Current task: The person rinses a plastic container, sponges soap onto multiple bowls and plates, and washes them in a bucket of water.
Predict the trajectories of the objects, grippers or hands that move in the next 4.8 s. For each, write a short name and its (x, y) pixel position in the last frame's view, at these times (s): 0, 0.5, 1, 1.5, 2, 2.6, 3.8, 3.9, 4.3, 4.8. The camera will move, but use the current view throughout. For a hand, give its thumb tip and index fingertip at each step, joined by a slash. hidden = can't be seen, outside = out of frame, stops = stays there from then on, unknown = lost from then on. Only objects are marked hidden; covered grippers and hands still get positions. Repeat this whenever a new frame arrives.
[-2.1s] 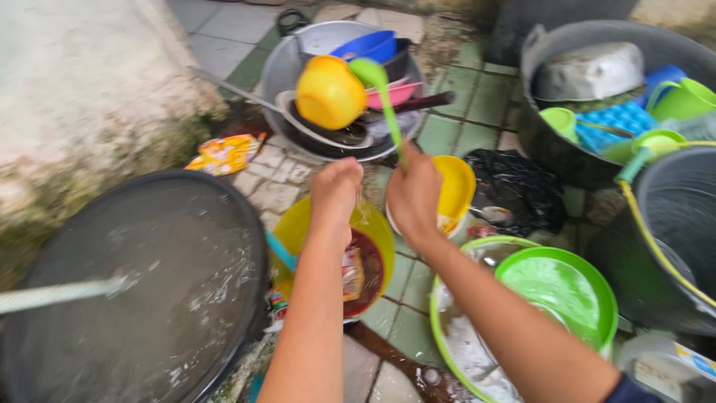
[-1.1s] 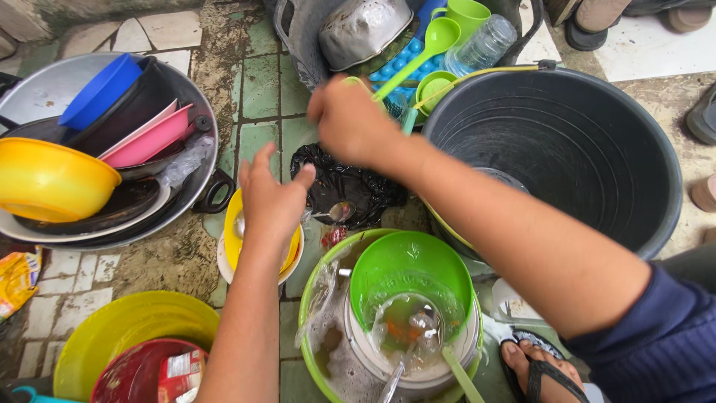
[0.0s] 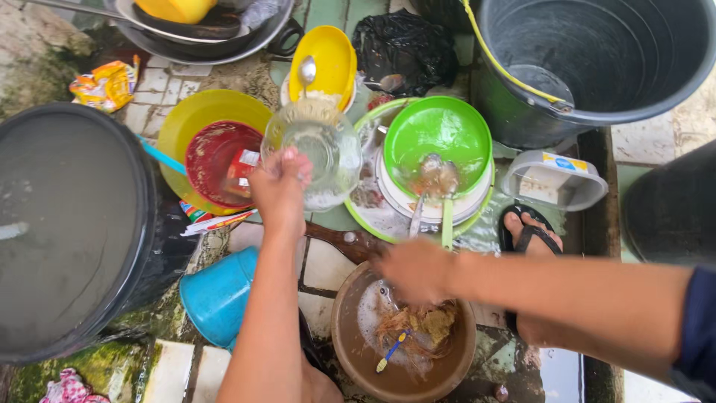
clear glass bowl: (312, 154) (308, 170) (306, 175) (310, 173) (330, 153) (311, 165) (319, 161) (306, 175) (328, 170) (316, 112)
brown fibre scrubber: (423, 325) (413, 312) (397, 302) (365, 204) (309, 157) (316, 133) (302, 189) (338, 157) (291, 186) (364, 34)
left hand: (294, 151)/(300, 149) (281, 174)/(285, 166) (250, 175)/(276, 165) (249, 170)/(278, 156) (262, 168)/(292, 150) (251, 164)/(282, 147) (252, 168)/(285, 158) (251, 167)/(285, 158) (258, 160)/(303, 154) (279, 147)/(282, 130)
right hand: (400, 283)/(383, 261) (422, 304)/(389, 285) (396, 296)/(387, 282) (365, 189)/(349, 181) (281, 165)/(305, 159) (305, 165)/(292, 141) (321, 205)/(281, 173) (345, 192)/(299, 167) (325, 217)/(281, 198) (330, 8)/(368, 18)

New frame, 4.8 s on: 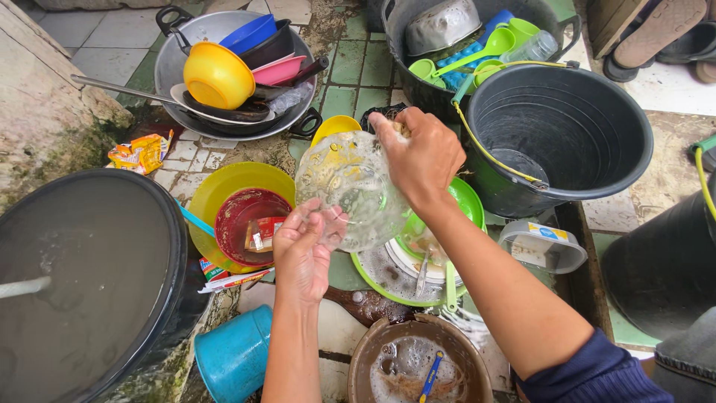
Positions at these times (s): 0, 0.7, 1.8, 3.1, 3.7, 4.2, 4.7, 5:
clear glass bowl: (351, 190) (374, 232) (316, 206) hidden hidden hidden hidden hidden
brown fibre scrubber: (392, 134) (364, 162) (348, 195) (235, 263) (448, 215) (458, 221) (398, 207) (374, 222)
metal spoon: (423, 271) (423, 271) (423, 271) (423, 271) (424, 247) (425, 232) (410, 238) (411, 239)
left hand: (319, 217)/(320, 203) (358, 232)/(357, 213) (278, 231)/(278, 215) (135, 261)/(118, 259) (423, 257)/(418, 254) (410, 261)/(407, 252) (403, 260)/(415, 255) (382, 259)/(391, 262)
right hand: (374, 120)/(399, 127) (351, 180)/(353, 170) (328, 187)/(344, 172) (233, 250)/(239, 244) (454, 197)/(448, 196) (462, 196)/(452, 203) (399, 201)/(402, 197) (373, 219)/(381, 204)

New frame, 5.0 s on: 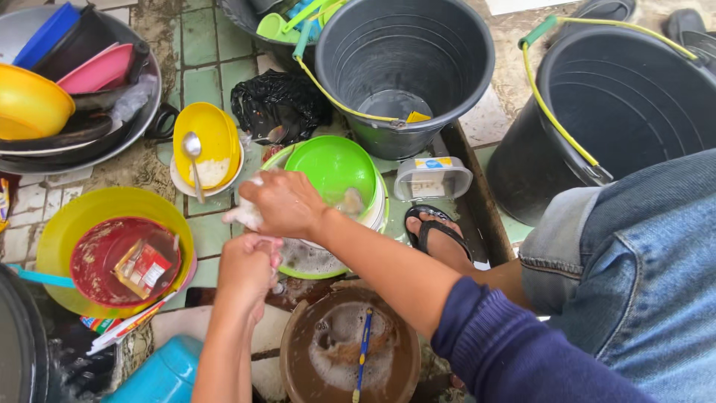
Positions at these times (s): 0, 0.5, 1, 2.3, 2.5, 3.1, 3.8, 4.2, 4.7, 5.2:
brown fibre scrubber: (248, 210) (275, 168) (290, 192) (58, 370) outside (97, 304) (350, 168) (359, 177) (265, 204) (241, 198)
metal spoon: (282, 219) (282, 220) (285, 229) outside outside hidden hidden hidden hidden hidden
green-handled spoon: (357, 241) (357, 241) (357, 241) (357, 241) (357, 241) (357, 241) (334, 229) (322, 223) (278, 255) (267, 268)
left hand: (273, 244)/(284, 243) (281, 248)/(293, 249) (285, 246)/(290, 250) outside outside outside (357, 229)/(342, 234) (334, 247)/(325, 243) (290, 240)/(302, 247) (271, 251)/(280, 256)
right hand: (245, 208)/(249, 189) (269, 179)/(278, 158) (273, 165)/(272, 171) (36, 375)/(49, 359) outside (86, 311)/(93, 287) (354, 147)/(343, 149) (357, 146)/(345, 155) (263, 207)/(264, 189) (231, 195)/(236, 188)

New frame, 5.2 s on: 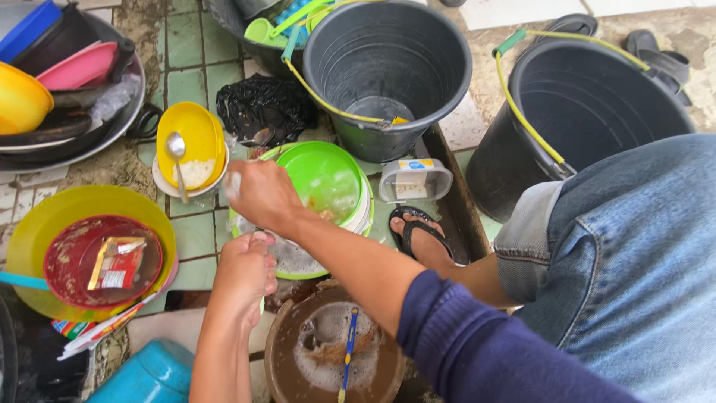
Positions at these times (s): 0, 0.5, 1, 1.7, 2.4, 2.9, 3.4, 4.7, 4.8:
brown fibre scrubber: (235, 186) (250, 165) (249, 195) (158, 280) (112, 339) outside (87, 303) (316, 329) (324, 329)
green-handled spoon: (261, 252) (249, 237) (236, 271) (202, 310) outside hidden hidden hidden hidden
green plastic plate: (320, 185) (320, 185) (320, 185) (320, 185) (320, 185) (320, 185) (320, 185) (306, 185) (290, 181)
left hand: (263, 238)/(272, 243) (262, 237)/(268, 245) (235, 235)/(242, 258) (121, 257)/(130, 245) outside outside outside (269, 180)/(260, 173) (262, 173)/(251, 167)
right hand: (225, 183)/(230, 177) (241, 156)/(247, 160) (228, 162)/(222, 171) (149, 281)/(160, 280) (67, 343)/(70, 342) outside (42, 300)/(61, 286) (337, 342)/(329, 337) (342, 341)/(332, 337)

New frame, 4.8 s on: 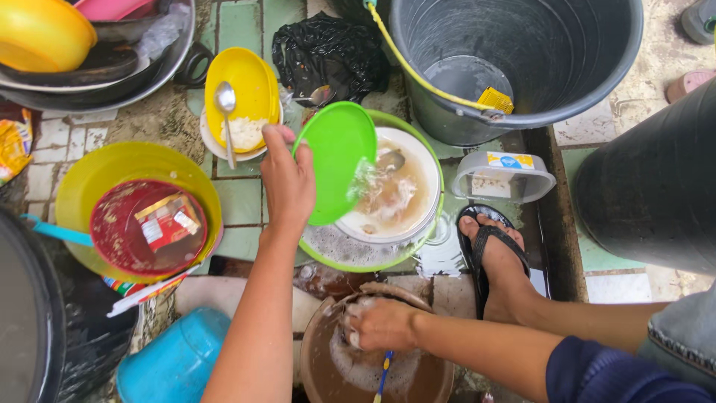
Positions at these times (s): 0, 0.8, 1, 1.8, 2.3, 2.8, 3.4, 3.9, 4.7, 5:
brown fibre scrubber: (354, 325) (271, 227) (241, 195) (239, 205) (204, 209) (210, 180) (301, 224) (314, 229) (251, 209) (314, 189)
green plastic plate: (333, 162) (259, 222) (270, 218) (293, 229) (272, 232) (266, 218) (239, 242) (220, 243) (305, 246) (278, 244)
left hand: (300, 147)/(287, 139) (184, 222)/(207, 202) (189, 224)/(213, 203) (203, 219)/(225, 201) (180, 227)/(208, 210) (178, 224)/(204, 210) (167, 233)/(192, 213) (158, 228)/(160, 203) (215, 220)/(225, 199) (202, 225)/(213, 209)
right hand: (372, 341)/(361, 335) (261, 246)/(250, 220) (212, 197)/(227, 197) (248, 215)/(236, 196) (245, 213)/(209, 195) (215, 207)/(213, 180) (308, 238)/(279, 213) (311, 245)/(301, 225) (268, 231)/(247, 218) (312, 215)/(302, 199)

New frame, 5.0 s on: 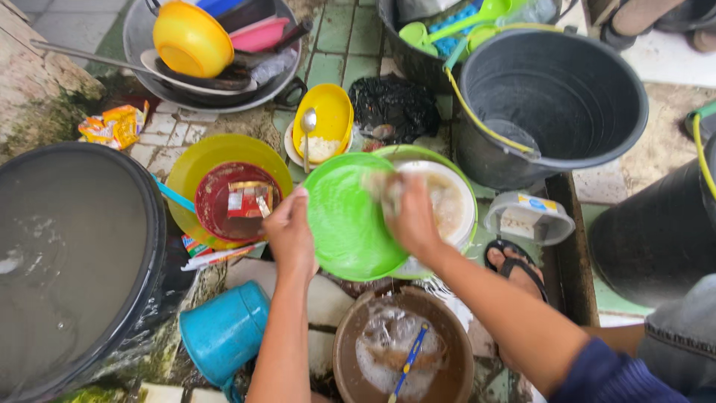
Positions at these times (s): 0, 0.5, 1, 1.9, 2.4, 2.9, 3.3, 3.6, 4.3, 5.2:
brown fibre scrubber: (386, 188) (338, 229) (374, 336) (362, 169) (342, 182) (357, 206) (353, 221) (359, 166) (341, 252) (336, 188)
green plastic plate: (358, 216) (310, 228) (300, 221) (361, 235) (344, 207) (336, 200) (338, 204) (344, 209) (313, 187) (373, 252)
left hand: (301, 196)/(307, 190) (284, 200)/(308, 196) (252, 209)/(269, 204) (353, 248)/(355, 221) (317, 194)/(327, 187) (294, 191)/(311, 185) (294, 195)/(309, 187) (299, 190)/(315, 185) (250, 190)/(273, 170) (371, 237)/(364, 199)
right hand: (379, 208)/(375, 194) (335, 254)/(326, 238) (381, 345)/(363, 330) (333, 166)/(348, 180) (342, 180)/(335, 163) (348, 194)/(343, 179) (351, 205)/(344, 188) (358, 163)/(355, 158) (318, 239)/(322, 211) (334, 175)/(358, 182)

